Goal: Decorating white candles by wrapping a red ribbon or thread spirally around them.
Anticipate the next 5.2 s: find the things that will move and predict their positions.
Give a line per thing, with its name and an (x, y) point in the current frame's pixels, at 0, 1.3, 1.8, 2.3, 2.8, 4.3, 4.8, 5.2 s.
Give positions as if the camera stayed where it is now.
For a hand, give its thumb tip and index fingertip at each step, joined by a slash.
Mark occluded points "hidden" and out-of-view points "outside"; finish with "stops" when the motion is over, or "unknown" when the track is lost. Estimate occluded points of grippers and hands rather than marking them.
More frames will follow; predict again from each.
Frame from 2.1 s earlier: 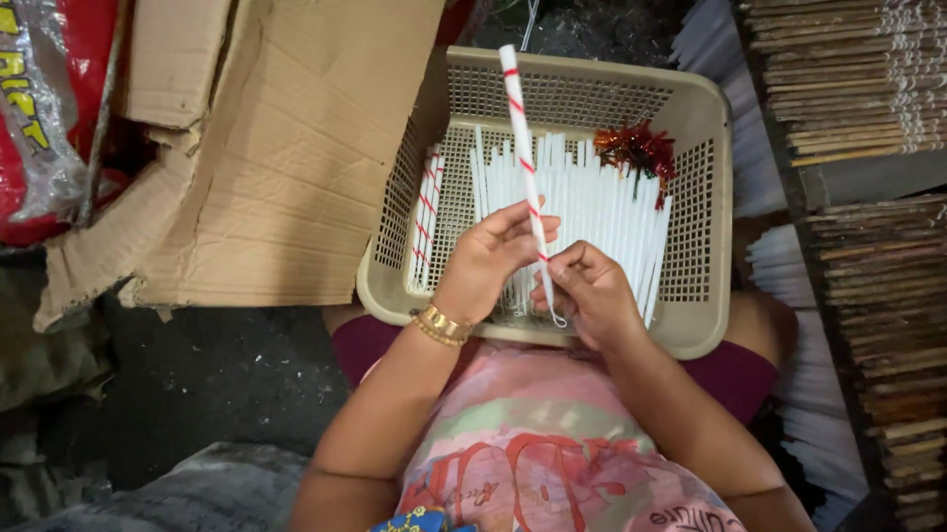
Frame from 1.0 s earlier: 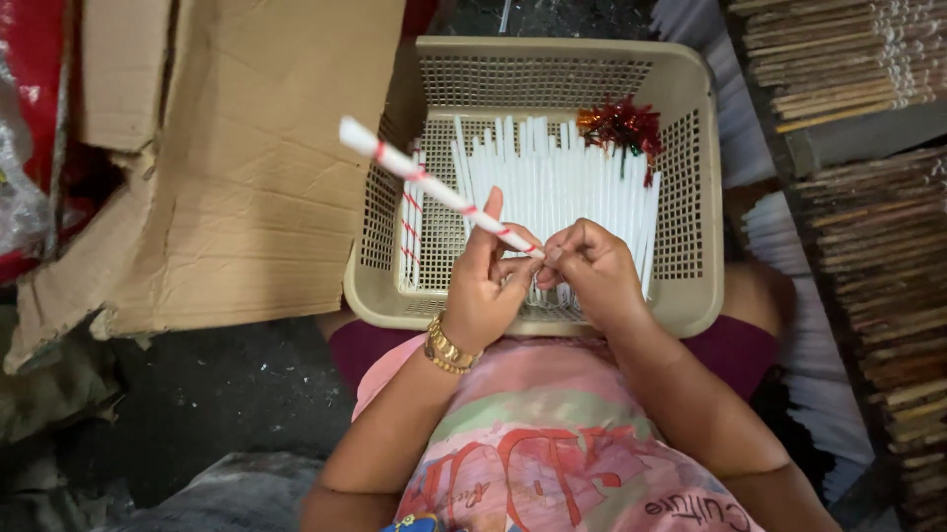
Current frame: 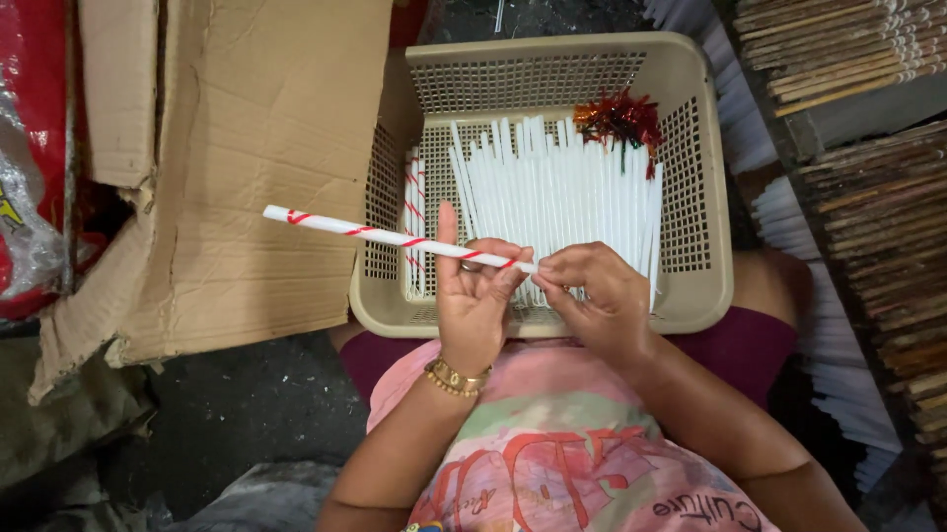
white candle with red spiral: (402, 239) (402, 301) (387, 261) (394, 250) (402, 302) (437, 206) stops
white taper candle: hidden hidden hidden hidden hidden (462, 183) (535, 188) (597, 184)
left hand: (513, 270)/(445, 210) (525, 288)/(495, 227) (517, 289)/(469, 214) (515, 287)/(458, 215) (530, 297)/(529, 255) (473, 220)/(466, 218) (536, 225)/(532, 217) (589, 225)/(586, 205)
right hand: (540, 280)/(547, 271) (542, 283)/(541, 274) (546, 286)/(544, 278) (542, 293)/(545, 281) (547, 282)/(555, 280) (641, 130)/(639, 127) (646, 126)/(659, 126) (631, 177)/(639, 169)

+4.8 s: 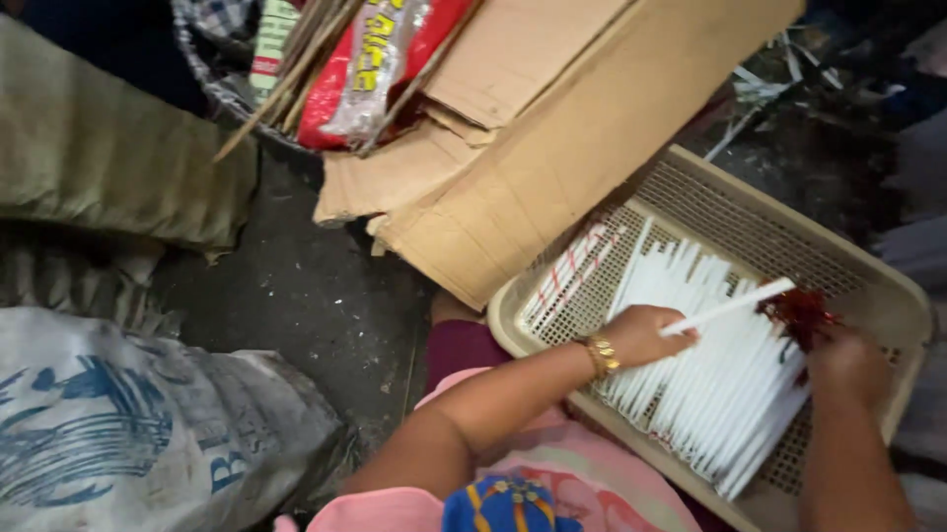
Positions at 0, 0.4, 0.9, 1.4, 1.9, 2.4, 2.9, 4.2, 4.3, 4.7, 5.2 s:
white taper candle: (710, 313) (766, 348) (757, 357) (771, 361) (707, 281) (672, 258) (650, 271) (668, 344) (677, 340) (689, 354) (697, 333)
thin red ribbon: hidden (782, 335) (764, 379) (768, 386) (769, 383) (747, 361) (700, 333) (695, 368) (693, 373) (692, 382) (698, 383)
left hand: (693, 342)/(686, 334) (737, 375)/(738, 357) (736, 395)/(728, 380) (739, 391)/(733, 390) (691, 325)/(698, 322) (651, 289)/(654, 285) (643, 307)/(650, 307) (658, 368)/(645, 363) (671, 372)/(670, 355) (684, 374)/(688, 365) (700, 380)/(710, 369)
right hand: (817, 333)/(827, 341) (785, 363)/(794, 362) (783, 392)/(782, 392) (803, 403)/(813, 411) (845, 420)/(852, 431) (833, 424)/(823, 419) (742, 366)/(741, 358) (702, 386)/(689, 386) (707, 387)/(695, 382) (695, 385)/(691, 371) (710, 381)/(704, 361)

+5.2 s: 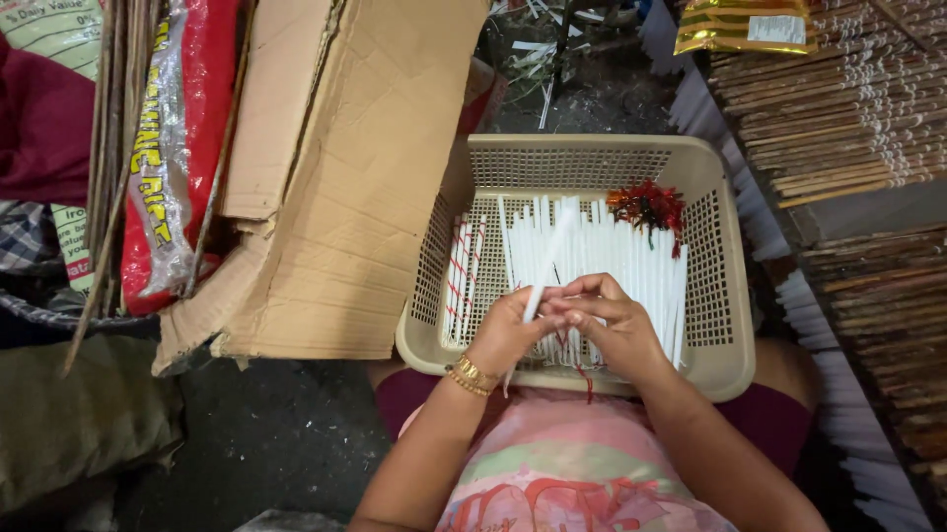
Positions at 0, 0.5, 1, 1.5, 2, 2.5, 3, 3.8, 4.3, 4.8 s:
white taper candle: (542, 281) (539, 302) (471, 279) (350, 241) (524, 298) (482, 288) (558, 315) (533, 310) (548, 291) (540, 277)
thin red ribbon: (564, 322) (569, 312) (589, 285) (544, 282) (532, 322) (560, 302) (555, 317) (547, 341) (548, 350) (542, 334)
left hand: (564, 319)/(569, 304) (541, 328)/(543, 321) (472, 304)/(478, 300) (373, 267)/(381, 265) (523, 324)/(523, 324) (488, 314)/(486, 318) (543, 334)/(543, 334) (525, 332)/(518, 332) (529, 321)/(527, 312) (528, 308)/(524, 299)
right hand: (570, 316)/(558, 302) (616, 286)/(604, 286) (713, 267)/(700, 270) (684, 288)/(687, 291) (541, 324)/(524, 322) (643, 290)/(637, 295) (540, 311)/(526, 312) (574, 283)/(572, 247) (542, 280)/(521, 282) (544, 295)/(541, 286)

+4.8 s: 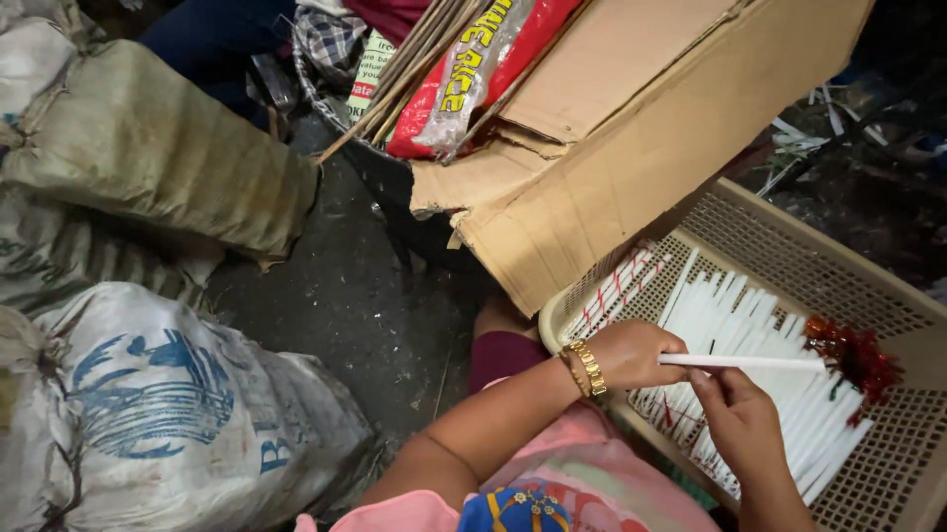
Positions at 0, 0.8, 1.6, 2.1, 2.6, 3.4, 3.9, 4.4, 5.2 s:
white taper candle: (718, 362) (679, 378) (676, 361) (667, 338) (718, 411) (686, 361) (672, 353) (733, 400) (702, 361)
thin red ribbon: (673, 409) (693, 385) (691, 386) (693, 380) (697, 367) (700, 395) (732, 394) (750, 402) (744, 389)
left hand: (688, 379)/(681, 369) (660, 396)/(659, 389) (663, 375)/(657, 372) (658, 360)/(657, 356) (693, 417)/(683, 408) (672, 378)/(666, 367) (673, 358)/(691, 335) (726, 407)/(748, 378) (731, 384)/(734, 380)
right hand: (699, 379)/(697, 369) (869, 293)/outside (668, 384)/(662, 377) (718, 405)/(716, 404) (702, 397)/(685, 379) (759, 421)/(732, 403) (774, 422)/(780, 394) (755, 425)/(783, 401) (762, 406)/(763, 406)

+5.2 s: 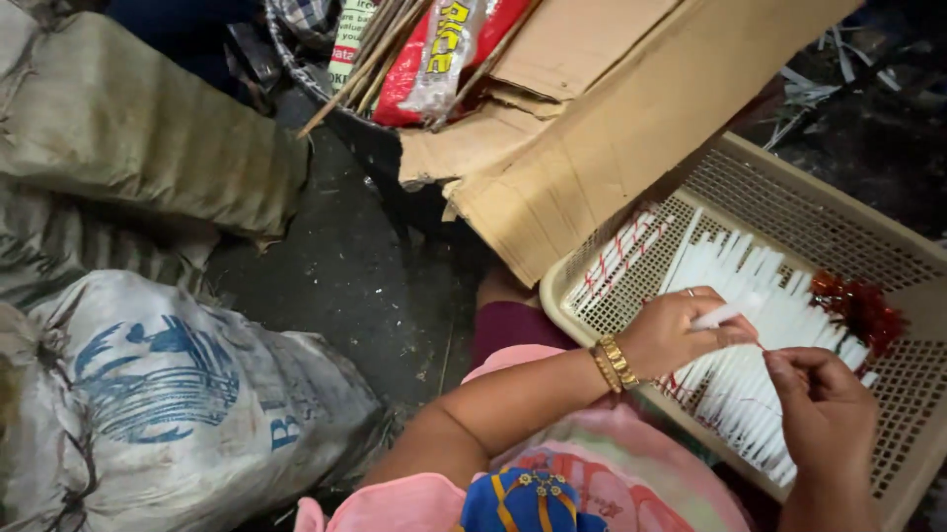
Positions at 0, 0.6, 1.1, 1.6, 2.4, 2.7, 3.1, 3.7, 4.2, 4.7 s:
white taper candle: (713, 318) (705, 341) (722, 355) (681, 361) (691, 374) (691, 379) (692, 383) (742, 359) (672, 374) (671, 374)
thin red ribbon: (758, 344) (734, 339) (737, 357) (734, 354) (739, 362) (731, 359) (733, 367) (759, 356) (741, 344) (743, 347)
left hand: (744, 340)/(746, 335) (719, 340)/(746, 319) (726, 355)/(751, 344) (716, 351)/(740, 337) (728, 367)/(753, 339) (728, 360)/(747, 342) (728, 359)/(749, 352) (744, 377)/(762, 343) (718, 349)/(743, 329) (715, 349)/(740, 334)
right hand: (776, 361)/(777, 361) (753, 362)/(756, 370) (735, 366)/(741, 370) (735, 365)/(742, 366) (732, 366)/(739, 361) (732, 368)/(732, 365) (726, 374)/(729, 375) (762, 366)/(764, 370) (758, 364)/(755, 370) (752, 364)/(750, 366)

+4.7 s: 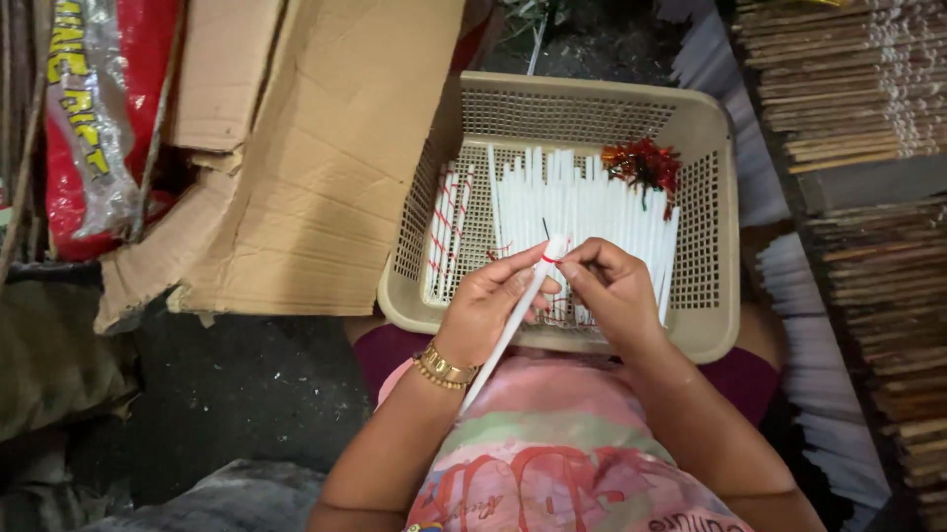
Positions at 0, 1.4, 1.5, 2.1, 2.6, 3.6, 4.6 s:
white taper candle: (513, 321) (513, 226) (508, 223) (492, 193) (448, 225) (432, 355) (443, 212)
thin red ribbon: (552, 260) (508, 200) (503, 202) (489, 184) (443, 222) (444, 349) (443, 212)
left hand: (530, 279)/(545, 250) (515, 240)/(514, 212) (518, 244)/(511, 217) (527, 269)/(522, 220) (534, 292)/(505, 228) (530, 309)/(521, 277) (447, 248)/(444, 244)
right hand: (567, 269)/(567, 271) (536, 269)/(536, 273) (534, 270)/(532, 276) (541, 274)/(541, 277) (554, 283)/(562, 285) (551, 304)/(558, 298) (867, 256)/(849, 242)

